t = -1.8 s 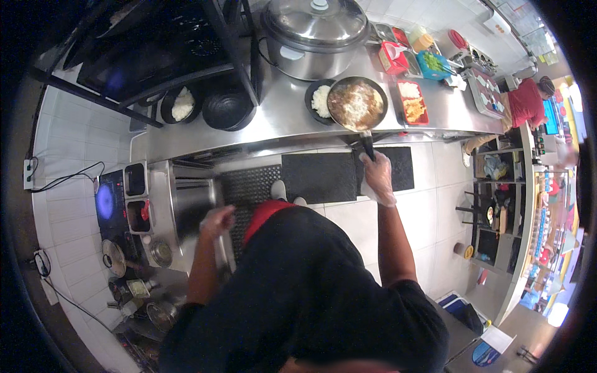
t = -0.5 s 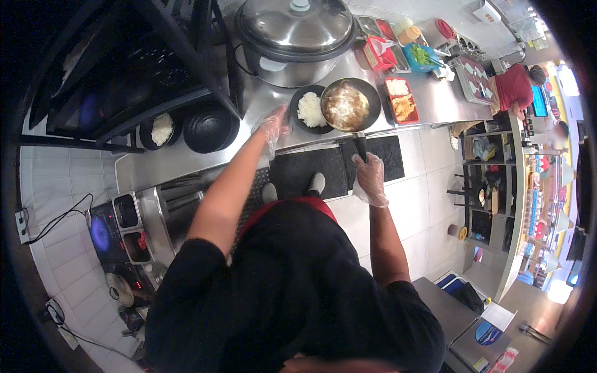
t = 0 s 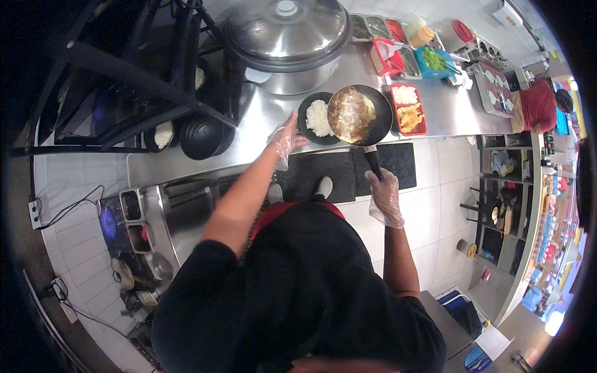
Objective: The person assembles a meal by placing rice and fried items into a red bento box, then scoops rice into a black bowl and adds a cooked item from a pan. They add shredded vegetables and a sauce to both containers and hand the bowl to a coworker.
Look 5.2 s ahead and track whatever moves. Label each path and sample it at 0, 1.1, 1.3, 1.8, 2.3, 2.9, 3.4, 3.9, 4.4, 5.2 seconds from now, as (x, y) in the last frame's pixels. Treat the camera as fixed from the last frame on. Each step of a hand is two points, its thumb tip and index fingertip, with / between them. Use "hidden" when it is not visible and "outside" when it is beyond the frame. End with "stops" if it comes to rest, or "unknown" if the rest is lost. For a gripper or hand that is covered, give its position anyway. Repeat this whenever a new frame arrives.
black frying pan: (359, 115) (358, 105) (355, 104) (351, 104) (344, 104) (337, 104) (332, 103) (337, 100) (340, 94) (349, 99)
cooked cutlet with egg: (351, 115) (350, 108) (347, 108) (342, 109) (338, 110) (333, 111) stops
left hand: (293, 110)/(297, 119) (242, 231)/(245, 237) (245, 236)/(248, 240) (246, 228)/(248, 235) (255, 235)/(257, 240) (248, 229)/(252, 234) (239, 228)/(245, 232) (240, 225)/(244, 230) (242, 224)/(247, 230) (250, 223)/(253, 231)
right hand: (369, 172)/(371, 179) (393, 151)/(397, 149) (395, 148)/(398, 144) (394, 145)/(395, 138) (389, 143)/(392, 136) (384, 147)/(387, 141) (381, 147)/(384, 141) (384, 149)/(388, 144) (385, 143)/(386, 131) (385, 152)/(387, 147)

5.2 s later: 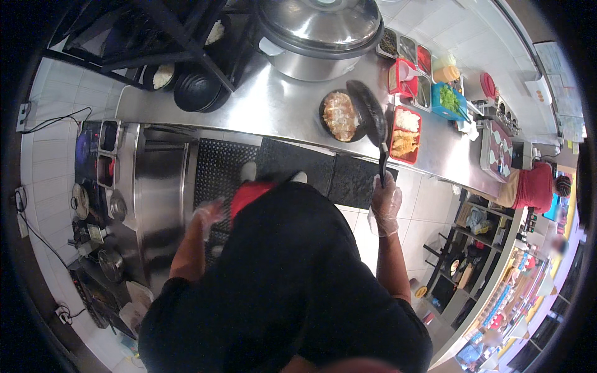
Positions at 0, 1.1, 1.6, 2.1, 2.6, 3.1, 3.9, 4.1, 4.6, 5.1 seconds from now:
black frying pan: (368, 112) (410, 120) (224, 112) (88, 144) (89, 148) (87, 146) (87, 146) (87, 146) (87, 146) hidden
black bowl of rice: (343, 116) (343, 116) (343, 116) (343, 116) (343, 116) (343, 116) (343, 116) (343, 116) (348, 117) (357, 119)
cooked cutlet with egg: (340, 116) (340, 116) (340, 116) (340, 116) (340, 116) (340, 116) (340, 116) (340, 116) (344, 117) (353, 120)
red bento box: (405, 134) (405, 134) (405, 134) (405, 134) (405, 134) (405, 134) (405, 134) (405, 134) (405, 136) (414, 148)
left hand: (220, 198)/(221, 207) (220, 215)/(222, 216) (213, 216)/(214, 211) (200, 259)/(207, 255) (208, 260)/(216, 258) (185, 226)/(189, 225) (278, 121)/(279, 124) (309, 93)/(307, 102) (314, 90)/(320, 99) (319, 110)/(326, 115)
right hand: (380, 176)/(384, 172) (372, 185)/(372, 186) (289, 177)/(301, 178) (111, 168)/(116, 170) (112, 188)/(116, 185) (173, 165)/(178, 168) (333, 239)/(329, 239) (364, 227)/(361, 224) (390, 159)/(389, 160) (422, 168)/(424, 166)

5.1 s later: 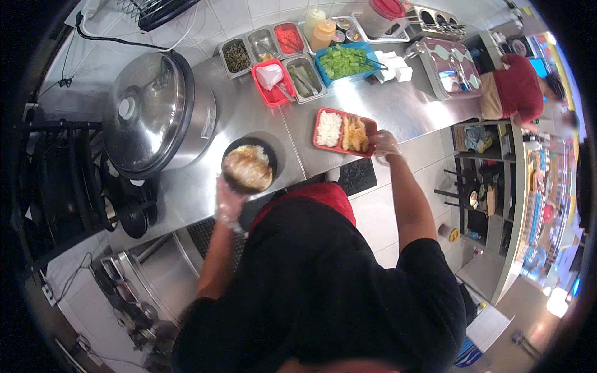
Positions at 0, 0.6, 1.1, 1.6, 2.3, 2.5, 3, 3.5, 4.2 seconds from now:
black bowl of rice: (249, 166) (309, 136) stops
cooked cutlet with egg: (247, 169) (308, 140) stops
red bento box: (344, 132) (367, 116) stops
metal tongs: (373, 62) (373, 62) (373, 62) (363, 69) (382, 50) (391, 47) (398, 100) (400, 99) (398, 82)
small lettuce piece: hidden hidden hidden hidden (362, 51) (370, 47) (384, 101) stops
left hand: (218, 177)/(233, 170) (273, 169)/(280, 157) (286, 245)/(287, 240) (285, 235)/(291, 232) (277, 228)/(278, 228) (275, 213)/(279, 214) (295, 225)/(295, 227) (302, 217)/(300, 219) (303, 223)/(303, 224)
right hand: (369, 143)/(371, 139) (392, 91)/(395, 83) (367, 57)/(370, 57) (354, 52)/(353, 53) (390, 55)/(390, 53) (399, 55)/(398, 54) (402, 101)/(405, 103) (404, 99)/(407, 99) (408, 83)/(409, 81)

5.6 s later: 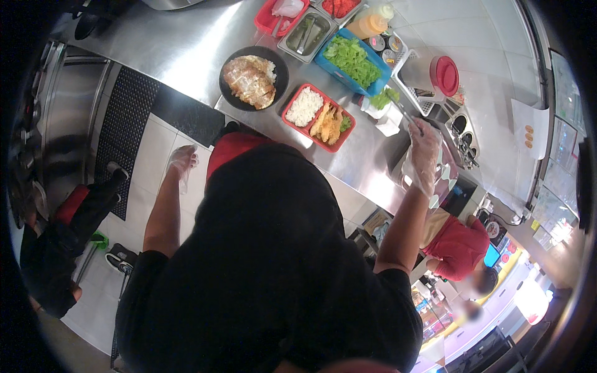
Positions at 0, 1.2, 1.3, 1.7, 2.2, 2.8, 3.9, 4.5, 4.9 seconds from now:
metal tongs: (402, 111) (358, 135) (358, 135) (363, 115) (364, 130) (363, 131) (371, 84) stops
seasoning shaker with yellow label: (388, 57) (388, 57) (388, 57) (388, 57) (388, 57) (388, 57) (388, 57) (391, 57) (417, 113)
small lettuce piece: (383, 98) (347, 116) (346, 120) stops
left hand: (194, 146)/(196, 148) (199, 153)/(197, 157) (199, 152)/(199, 156) (199, 153)/(199, 156) (198, 156)/(199, 159) (199, 156)/(199, 159) (184, 153)/(185, 156) (169, 175)/(170, 177) (166, 136)/(169, 139)
right hand: (409, 125)/(410, 120) (361, 144)/(368, 136) (361, 143)/(367, 136) (369, 125)/(374, 123) (368, 135)/(372, 127) (367, 138)/(371, 129) (391, 79)/(398, 78) (384, 57)/(394, 57) (416, 117)/(431, 111)

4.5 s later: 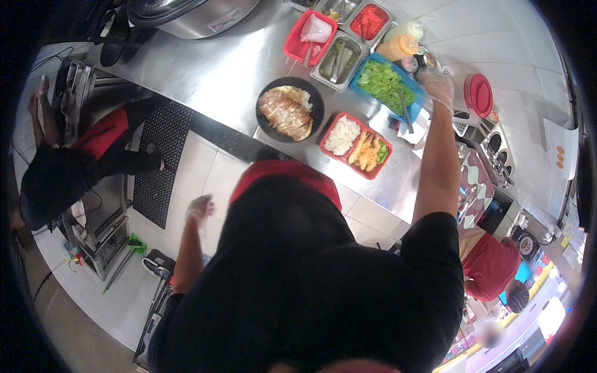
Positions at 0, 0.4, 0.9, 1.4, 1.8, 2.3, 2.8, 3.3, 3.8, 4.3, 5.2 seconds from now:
metal tongs: (406, 111) (406, 111) (406, 111) (406, 111) (406, 111) (406, 111) (406, 111) (406, 107) (414, 103) (393, 77) (428, 103)
seasoning shaker with yellow label: (424, 76) (450, 145) (358, 149) (391, 148) (436, 79) (432, 79) (429, 79) stops
left hand: (210, 195)/(211, 197) (207, 158)/(209, 161) (203, 145)/(204, 150) (203, 151)/(203, 154) (203, 161)/(205, 163) (211, 186)/(214, 186) (212, 176)/(215, 178) (210, 174)/(212, 175) (195, 158)/(199, 157) (184, 162)/(188, 160) (191, 143)/(192, 145)
right hand: (418, 77)/(427, 75) (450, 150)/(465, 141) (349, 157)/(362, 142) (379, 145)/(397, 135) (425, 80)/(440, 79) (407, 67)/(421, 68) (406, 66)/(417, 67) (410, 112)/(421, 106) (422, 124)/(423, 126) (393, 88)/(396, 93) (434, 118)/(432, 118)

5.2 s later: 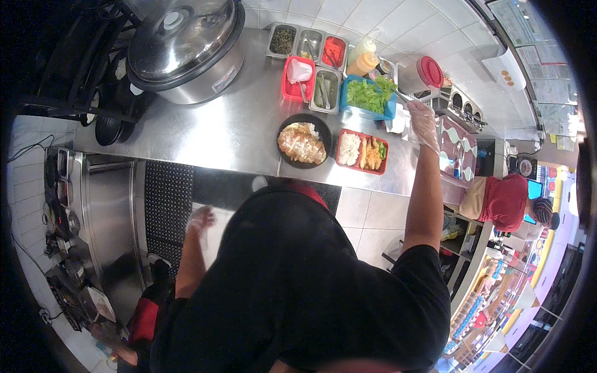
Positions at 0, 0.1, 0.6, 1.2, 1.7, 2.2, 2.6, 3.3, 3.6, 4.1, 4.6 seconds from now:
metal tongs: (402, 95) (404, 96) (331, 129) (331, 141) (361, 121) (371, 100) (384, 99) (327, 125) (334, 124) (348, 119) (336, 132)
large lettuce leaf: (384, 86) (384, 86) (313, 129) stops
left hand: (210, 207)/(210, 209) (210, 209)/(210, 210) (207, 226)/(210, 224) (209, 219)/(211, 220) (211, 218)/(212, 220) (209, 221)/(210, 220) (208, 221)/(211, 220) (209, 230)/(212, 229) (209, 222)/(212, 221) (208, 223)/(210, 224) (217, 223)/(219, 221)
right hand: (408, 104)/(406, 105) (409, 107)/(407, 108) (342, 133)/(346, 130) (343, 143)/(345, 139) (374, 126)/(378, 125) (373, 104)/(379, 106) (390, 106)/(392, 110) (334, 132)/(339, 124) (345, 131)/(350, 124) (353, 125)/(357, 124) (340, 139)/(342, 133)

